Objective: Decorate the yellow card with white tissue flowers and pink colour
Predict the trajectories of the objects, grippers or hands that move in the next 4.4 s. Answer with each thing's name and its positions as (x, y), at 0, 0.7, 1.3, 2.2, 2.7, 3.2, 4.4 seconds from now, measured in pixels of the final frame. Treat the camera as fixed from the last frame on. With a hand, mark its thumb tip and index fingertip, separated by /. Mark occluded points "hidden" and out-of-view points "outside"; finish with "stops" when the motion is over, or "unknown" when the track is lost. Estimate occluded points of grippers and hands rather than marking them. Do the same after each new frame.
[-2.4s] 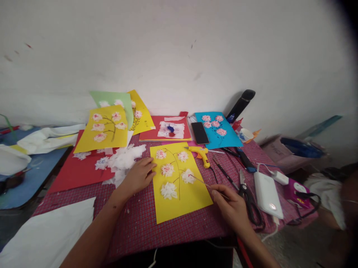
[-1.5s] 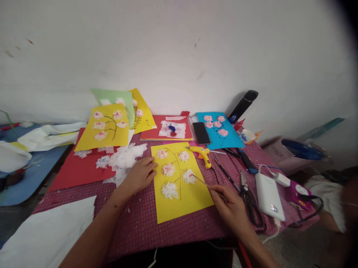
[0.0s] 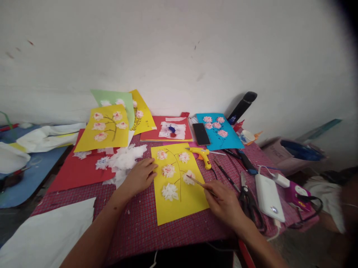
thin wooden paintbrush: (203, 186) (205, 182) (207, 183) (209, 183) (219, 190) (210, 189) (185, 137)
right hand: (206, 191)/(202, 190) (209, 187)/(203, 186) (210, 187)/(204, 186) (214, 190)/(210, 188) (225, 200)/(220, 195) (214, 197)/(210, 194) (187, 140)/(184, 139)

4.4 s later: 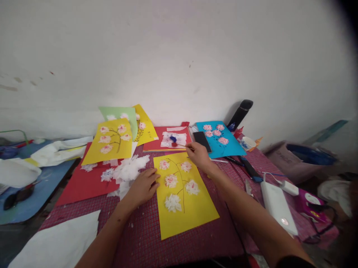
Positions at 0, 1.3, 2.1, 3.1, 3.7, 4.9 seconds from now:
thin wooden paintbrush: (186, 147) (200, 159) (214, 194) (213, 194) (214, 198) (215, 203)
right hand: (188, 149)/(185, 149) (202, 160)/(199, 160) (219, 200)/(215, 199) (218, 199)/(214, 199) (220, 204)/(216, 203) (221, 211)/(216, 208)

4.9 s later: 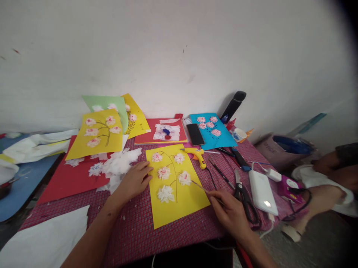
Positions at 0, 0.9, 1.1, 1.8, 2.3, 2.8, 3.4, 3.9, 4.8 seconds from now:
right hand: (212, 199)/(208, 196) (214, 202)/(208, 200) (213, 201)/(208, 199) (214, 203)/(208, 200) (210, 203)/(205, 200) (213, 205)/(207, 202) (213, 204)/(207, 201) (212, 207)/(207, 204) (212, 207)/(207, 202)

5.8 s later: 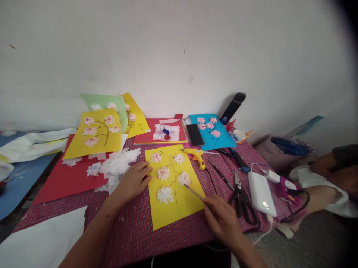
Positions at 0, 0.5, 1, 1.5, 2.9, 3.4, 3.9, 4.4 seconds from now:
thin wooden paintbrush: (200, 197) (198, 197) (199, 197) (196, 195) (179, 140) (197, 182) (194, 190) (193, 192)
right hand: (207, 207)/(202, 203) (206, 207)/(200, 203) (207, 206)/(201, 202) (204, 204)/(198, 202) (182, 142)/(178, 142) (204, 188)/(201, 187) (201, 196)/(197, 196) (199, 199)/(194, 199)

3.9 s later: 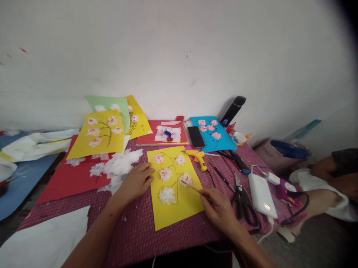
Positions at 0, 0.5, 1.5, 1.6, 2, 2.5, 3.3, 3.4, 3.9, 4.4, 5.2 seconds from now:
thin wooden paintbrush: (196, 191) (195, 193) (199, 197) (200, 197) (198, 197) (199, 201) (203, 200) (203, 198) (200, 194) (202, 195) (201, 185)
right hand: (203, 197)/(199, 197) (201, 199)/(196, 199) (205, 205)/(200, 202) (207, 207)/(202, 204) (204, 205)/(197, 203) (207, 209)/(200, 206) (210, 210)/(205, 205) (210, 208)/(205, 203) (206, 203)/(201, 201) (207, 203)/(202, 200) (206, 191)/(200, 190)

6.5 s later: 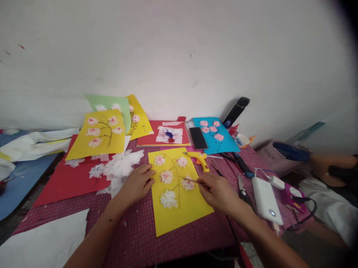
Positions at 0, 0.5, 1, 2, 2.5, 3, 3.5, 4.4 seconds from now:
thin wooden paintbrush: (196, 182) (182, 141) (180, 143) (195, 183) (200, 182) (204, 181) (207, 183) (205, 188)
right hand: (201, 184)/(198, 187) (187, 144)/(183, 145) (182, 145)/(180, 145) (200, 184)/(195, 187) (206, 185)/(201, 187) (209, 185)/(206, 188) (212, 187)/(207, 189) (211, 193)/(206, 194)

